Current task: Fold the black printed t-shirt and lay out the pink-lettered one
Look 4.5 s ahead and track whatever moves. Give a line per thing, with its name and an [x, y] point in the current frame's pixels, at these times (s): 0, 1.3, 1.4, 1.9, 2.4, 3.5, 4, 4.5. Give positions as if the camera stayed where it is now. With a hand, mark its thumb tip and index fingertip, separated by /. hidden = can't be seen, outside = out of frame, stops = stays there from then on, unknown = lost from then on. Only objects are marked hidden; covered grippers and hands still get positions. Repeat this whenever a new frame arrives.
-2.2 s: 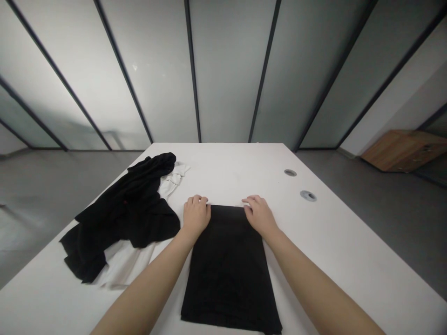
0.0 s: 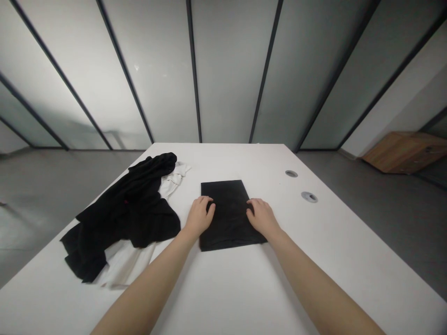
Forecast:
folded black t-shirt: [228, 214] [231, 267] [231, 267] [231, 267] [231, 267] [232, 261] [233, 252] [232, 246]
left hand: [212, 205]/[213, 201] [202, 211]/[211, 205] [199, 212]/[211, 207] [203, 212]/[209, 209] [204, 214]/[209, 210] [204, 209]/[211, 207] [204, 204]/[208, 204] [208, 200]/[204, 194]
right hand: [249, 209]/[246, 202] [245, 213]/[244, 210] [245, 213]/[246, 214] [255, 209]/[248, 206] [254, 217]/[250, 212] [253, 207]/[245, 206] [254, 200]/[249, 200] [248, 201]/[249, 195]

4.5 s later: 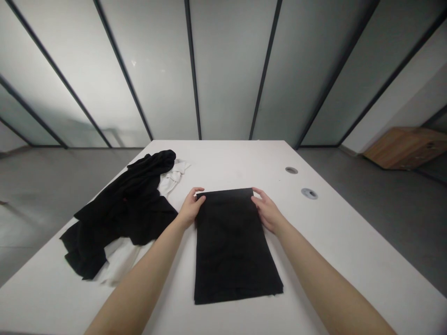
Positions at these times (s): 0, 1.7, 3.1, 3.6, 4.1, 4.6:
folded black t-shirt: [232, 243] [252, 204] [297, 187] [309, 190] stops
left hand: [207, 197]/[203, 191] [210, 200]/[214, 202] [220, 213]/[224, 214] [218, 214]/[224, 214] [210, 200]/[213, 200] unknown

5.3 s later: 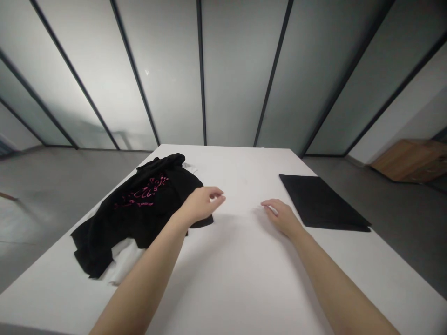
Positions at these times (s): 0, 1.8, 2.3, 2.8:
black t-shirt with pink lettering: [145, 200] [237, 253] [214, 259] [221, 249]
right hand: [265, 208]/[260, 207] [286, 202]/[258, 215] [271, 228]/[245, 222] [266, 233]/[265, 232]

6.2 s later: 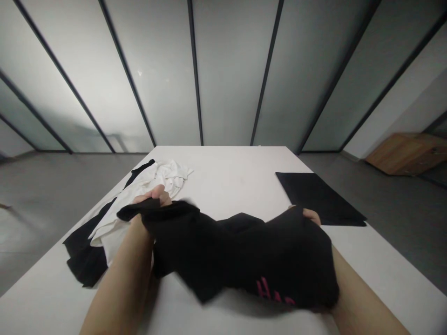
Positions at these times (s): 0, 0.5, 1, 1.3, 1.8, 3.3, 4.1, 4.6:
black t-shirt with pink lettering: [234, 258] [220, 216] [229, 252] [222, 230] [225, 239] [228, 252] [226, 242] [226, 236]
left hand: [159, 184]/[166, 189] [181, 190]/[182, 189] [170, 199]/[164, 205] [180, 210]/[176, 208] [199, 217]/[198, 209] [184, 188]/[179, 191] [200, 205]/[199, 194] [189, 189]/[189, 190]
right hand: [284, 206]/[280, 208] [275, 195]/[266, 200] [292, 198]/[286, 206] [277, 197]/[274, 196] [262, 220]/[260, 219] unknown

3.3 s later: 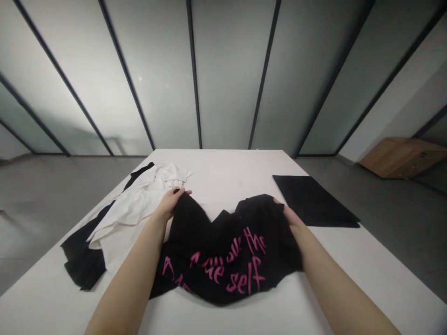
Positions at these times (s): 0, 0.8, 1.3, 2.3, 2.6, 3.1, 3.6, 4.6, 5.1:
black t-shirt with pink lettering: [227, 253] [225, 243] [224, 238] [224, 240] [223, 241] [223, 232] [223, 242] [218, 228] [218, 221]
left hand: [184, 190]/[179, 193] [199, 207]/[199, 196] [189, 191]/[189, 192] [193, 210]/[188, 204] [187, 203]/[184, 199] [184, 189]/[186, 184] unknown

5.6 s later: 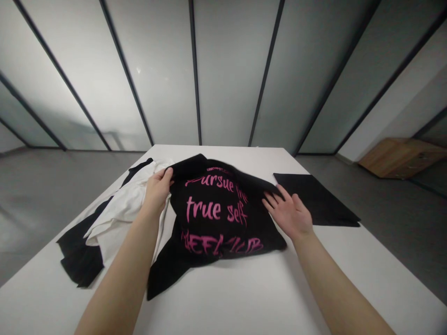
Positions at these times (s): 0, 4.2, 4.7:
black t-shirt with pink lettering: [218, 214] [230, 242] [229, 243]
left hand: [177, 166]/[177, 170] [181, 189]/[183, 190] [176, 182]/[180, 184]
right hand: [292, 189]/[278, 183] [278, 206]/[272, 204] [275, 203]/[267, 204]

